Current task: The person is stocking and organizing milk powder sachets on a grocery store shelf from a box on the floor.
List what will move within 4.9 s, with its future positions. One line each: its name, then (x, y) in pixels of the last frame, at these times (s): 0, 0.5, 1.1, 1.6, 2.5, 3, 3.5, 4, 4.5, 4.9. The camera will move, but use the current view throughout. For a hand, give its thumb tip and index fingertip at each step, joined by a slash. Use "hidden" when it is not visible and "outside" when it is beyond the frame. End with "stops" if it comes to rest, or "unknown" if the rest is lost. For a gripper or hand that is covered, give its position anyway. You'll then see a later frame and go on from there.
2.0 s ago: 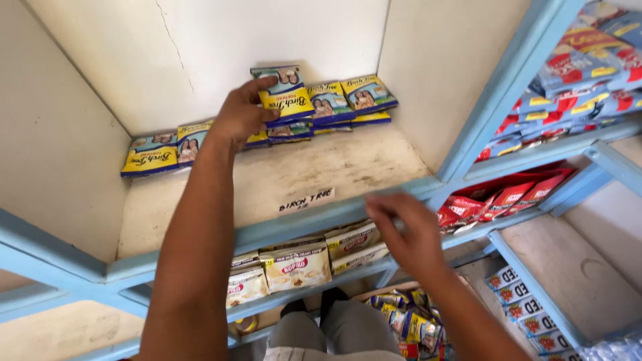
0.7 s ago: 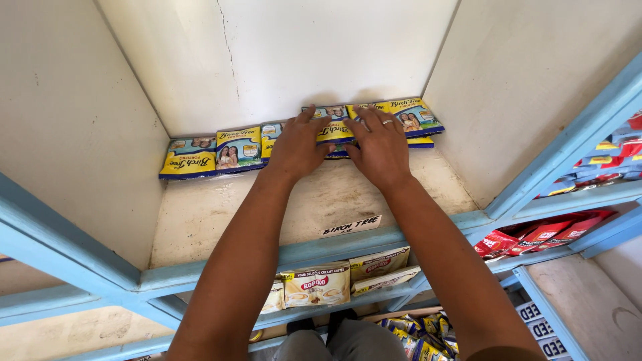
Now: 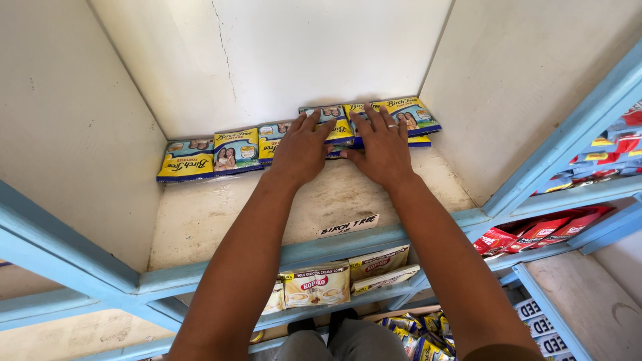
yellow and blue Birch Tree twin sachet: hidden hidden hidden hidden (427, 352) (430, 340) (432, 343) (421, 331) (428, 329) (432, 325)
left hand: (331, 148)/(332, 120) (331, 142)/(336, 114) (293, 111)/(302, 96) (384, 332)/(386, 334) outside outside outside stops
right hand: (341, 153)/(352, 113) (410, 121)/(416, 90) (433, 140)/(437, 130) unknown

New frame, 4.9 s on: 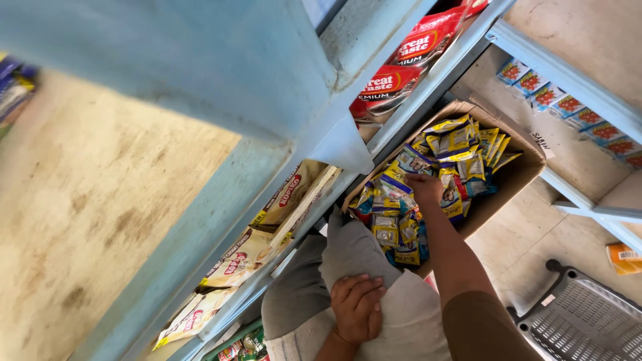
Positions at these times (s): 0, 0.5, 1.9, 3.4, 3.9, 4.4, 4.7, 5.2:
yellow and blue Birch Tree twin sachet: (404, 172) (396, 217) (357, 334) (310, 356) (288, 345) outside outside (294, 354)
left hand: (376, 301)/(382, 289) (376, 304)/(379, 294) outside outside/(243, 355) outside outside outside outside
right hand: (403, 181)/(406, 177) (412, 234)/(411, 229) (385, 289)/(374, 278) (336, 360)/(331, 346) (335, 355)/(333, 337) outside outside outside/(313, 354)

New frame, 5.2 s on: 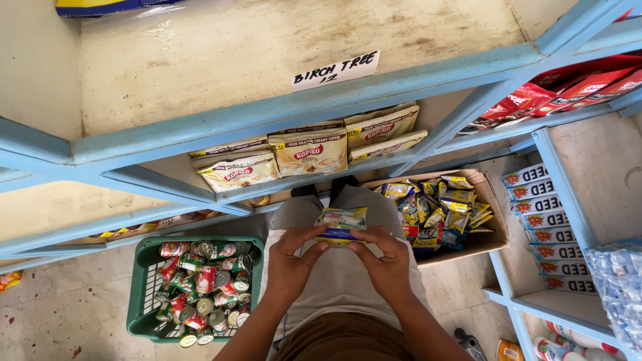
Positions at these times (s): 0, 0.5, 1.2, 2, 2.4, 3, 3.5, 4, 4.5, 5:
yellow and blue Birch Tree twin sachet: (341, 225) (334, 225) (332, 225) (336, 230) (335, 241) (341, 249) (353, 211) outside outside outside
left hand: (326, 247)/(324, 228) (328, 246)/(326, 230) (329, 247)/(328, 237) (333, 251)/(331, 242) (334, 255)/(331, 244) (342, 276)/(337, 227) (313, 250)/(341, 239) outside outside outside
right hand: (350, 247)/(352, 233) (344, 246)/(347, 233) (338, 246)/(342, 231) (341, 248)/(342, 242) (345, 249)/(346, 247) (362, 233)/(359, 232) (347, 240)/(373, 192) outside outside outside

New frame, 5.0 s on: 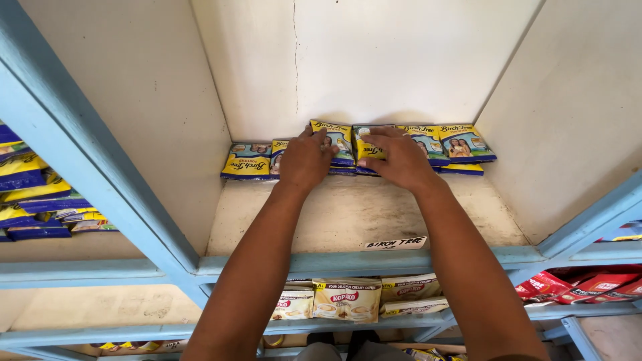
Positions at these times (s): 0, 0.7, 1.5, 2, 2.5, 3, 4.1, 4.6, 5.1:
left hand: (336, 148)/(325, 132) (347, 180)/(339, 136) (338, 169)/(342, 123) (323, 135)/(304, 78) (310, 124)/(296, 90) outside outside outside outside
right hand: (362, 164)/(361, 138) (367, 181)/(359, 140) (364, 176)/(357, 136) (455, 183)/(466, 165) (459, 225)/(455, 215) (458, 304)/(470, 274) outside outside outside

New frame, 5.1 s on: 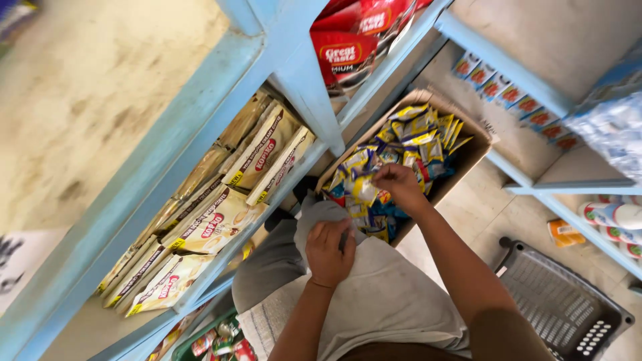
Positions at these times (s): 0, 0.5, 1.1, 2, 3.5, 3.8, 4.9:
yellow and blue Birch Tree twin sachet: (365, 189) (362, 259) outside (327, 345) (329, 347) (322, 335) (320, 334)
left hand: (352, 231)/(348, 221) (343, 278)/(339, 261) outside (243, 342)/(244, 341) (294, 330)/(296, 323) (283, 337)/(283, 330) (306, 337)/(296, 319)
right hand: (377, 181)/(377, 178) (377, 267)/(379, 260) (351, 332)/(347, 312) (332, 334)/(316, 316) (335, 300)/(323, 282) (330, 324)/(317, 293) (334, 329)/(328, 315)

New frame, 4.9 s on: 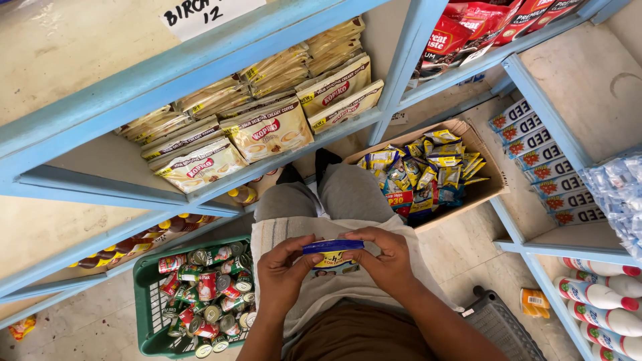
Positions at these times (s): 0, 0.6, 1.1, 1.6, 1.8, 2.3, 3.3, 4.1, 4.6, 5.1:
yellow and blue Birch Tree twin sachet: (332, 255) (326, 224) (298, 207) hidden outside outside outside outside stops
left hand: (317, 256)/(313, 238) (326, 254)/(309, 214) (298, 242)/(285, 207) outside outside outside outside outside outside outside
right hand: (347, 254)/(348, 238) (341, 251)/(363, 196) (328, 231)/(344, 196) outside outside outside outside outside (216, 143)/(191, 137) unknown

